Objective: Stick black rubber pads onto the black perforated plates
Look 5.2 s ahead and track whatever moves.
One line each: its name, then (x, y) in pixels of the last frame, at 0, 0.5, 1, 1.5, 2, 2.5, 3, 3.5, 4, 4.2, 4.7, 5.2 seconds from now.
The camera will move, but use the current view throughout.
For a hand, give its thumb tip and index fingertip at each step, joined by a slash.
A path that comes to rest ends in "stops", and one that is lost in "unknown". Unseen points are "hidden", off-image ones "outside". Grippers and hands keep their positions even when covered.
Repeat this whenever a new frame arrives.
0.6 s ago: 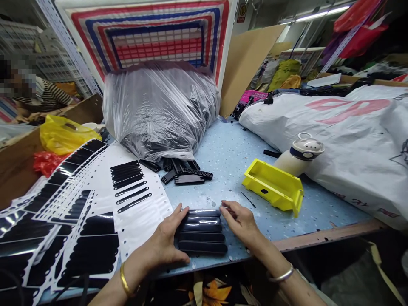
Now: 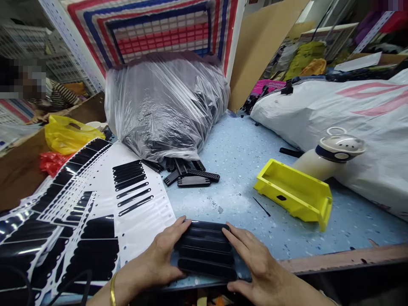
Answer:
black perforated plate: (208, 227) (202, 207) (198, 186) (198, 185) (194, 192) stops
black perforated plate: (207, 235) (203, 216) (201, 198) (202, 202) (200, 203) (201, 201) (197, 198) stops
black perforated plate: (205, 245) (204, 220) (203, 208) (202, 211) (202, 211) (202, 211) (204, 212) (201, 206) stops
black perforated plate: (206, 256) (205, 224) (206, 220) (205, 223) (205, 223) (205, 223) (205, 223) (204, 224) (203, 218) stops
black perforated plate: (207, 268) (206, 233) (209, 237) (209, 237) (209, 237) (209, 237) (209, 237) (209, 237) (209, 237) (209, 237) (205, 235) (206, 235)
left hand: (186, 271)/(189, 220) (188, 238)/(182, 206) (188, 188)/(183, 214) (187, 192)/(186, 194) (175, 206)/(187, 204) (184, 207)/(189, 205) (185, 218)/(185, 218) (188, 235)/(186, 224) (187, 221)/(185, 223) (188, 221)/(185, 222) (182, 240)/(186, 235) (180, 217)/(178, 212)
right hand: (233, 284)/(224, 229) (228, 229)/(223, 218) (207, 185)/(222, 202) (216, 190)/(214, 186) (227, 203)/(216, 202) (219, 197)/(214, 198) (221, 209)/(219, 208) (226, 227)/(220, 216) (224, 220)/(224, 220) (228, 228)/(226, 221) (228, 236)/(223, 230) (230, 209)/(232, 220)

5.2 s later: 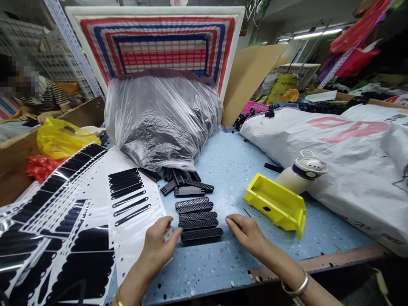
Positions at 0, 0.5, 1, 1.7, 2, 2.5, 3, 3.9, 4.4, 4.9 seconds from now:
black perforated plate: (192, 202) (197, 209) (194, 219) (199, 221) (195, 220) (192, 219) stops
black perforated plate: (195, 208) (199, 216) (197, 227) (201, 227) (198, 226) (197, 225) stops
black perforated plate: (198, 216) (201, 223) (198, 234) (203, 234) (200, 233) (199, 232) (197, 234) stops
black perforated plate: (199, 224) (202, 232) (200, 243) (203, 243) (200, 243) (199, 241) (198, 243) (195, 245) stops
black perforated plate: (201, 235) (201, 235) (201, 235) (205, 257) (202, 257) (202, 252) stops
white backing sheet with black pads: (133, 214) (133, 214) (133, 214) (133, 214) (133, 214) (133, 214) (133, 214) (140, 218) (133, 255) (136, 271)
left hand: (178, 227)/(176, 221) (182, 212)/(186, 205) (175, 222)/(172, 208) (180, 219)/(182, 211) (179, 219)/(181, 209) (167, 245)/(166, 226) (173, 243)/(172, 225) (148, 293)/(147, 267) outside outside/(110, 289)
right hand: (224, 219)/(225, 229) (210, 200)/(204, 207) (226, 206)/(217, 209) (216, 206)/(209, 212) (223, 255)/(228, 250) (226, 231)/(219, 230) (219, 227)/(213, 231) unknown

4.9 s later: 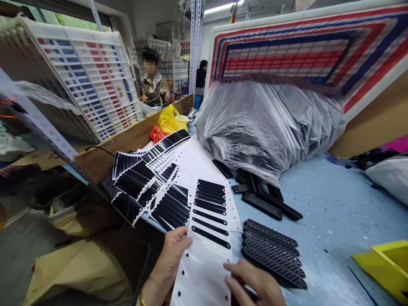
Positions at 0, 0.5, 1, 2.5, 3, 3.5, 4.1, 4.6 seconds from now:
white backing sheet with black pads: (210, 238) (213, 216) (204, 197) stops
black rubber pad: (211, 237) (216, 204) (318, 217) (318, 275) (299, 273) (294, 267) (296, 267) (297, 266)
left hand: (199, 239)/(201, 235) (208, 221)/(212, 222) (189, 189)/(190, 182) (245, 260)/(247, 254) stops
right hand: (223, 280)/(217, 264) (210, 212)/(209, 221) (319, 241)/(307, 234) (309, 291)/(302, 288) (299, 298)/(287, 283) (296, 296)/(285, 282) (298, 296)/(286, 282) (298, 293)/(287, 283)

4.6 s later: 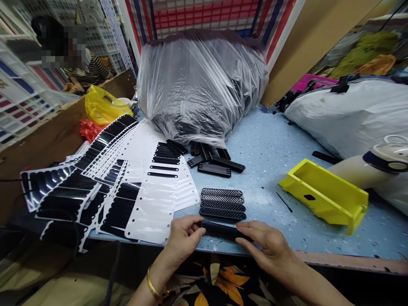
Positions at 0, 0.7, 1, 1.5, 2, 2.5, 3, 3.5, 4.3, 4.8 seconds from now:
left hand: (203, 229)/(205, 220) (203, 220)/(205, 222) stops

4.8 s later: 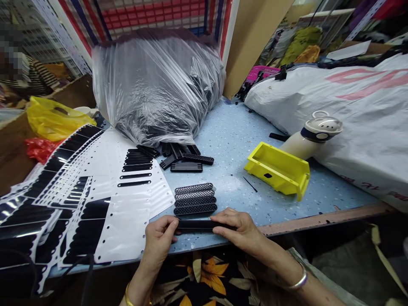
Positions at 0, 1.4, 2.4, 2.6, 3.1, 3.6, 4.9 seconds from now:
black perforated plate: (196, 227) (196, 224) (196, 227) (195, 226) (188, 228) (184, 229) (195, 231)
black rubber pad: (196, 224) (196, 222) (196, 224) (194, 224) (187, 226) (183, 227) (195, 228)
right hand: (213, 228)/(207, 221) (215, 211)/(230, 229) (199, 220)/(208, 224) (196, 216)/(208, 229) (189, 217)/(200, 230) (184, 216)/(193, 228) (207, 218)/(213, 226)

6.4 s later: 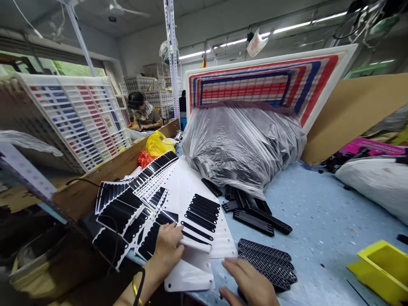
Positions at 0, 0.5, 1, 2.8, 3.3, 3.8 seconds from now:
white backing sheet with black pads: (196, 237) (200, 203) (196, 244) (199, 215) stops
black rubber pad: (196, 238) (197, 248) (198, 260) hidden hidden (274, 290)
left hand: (177, 245)/(185, 242) (183, 239)/(185, 238) (185, 253)/(185, 242) unknown

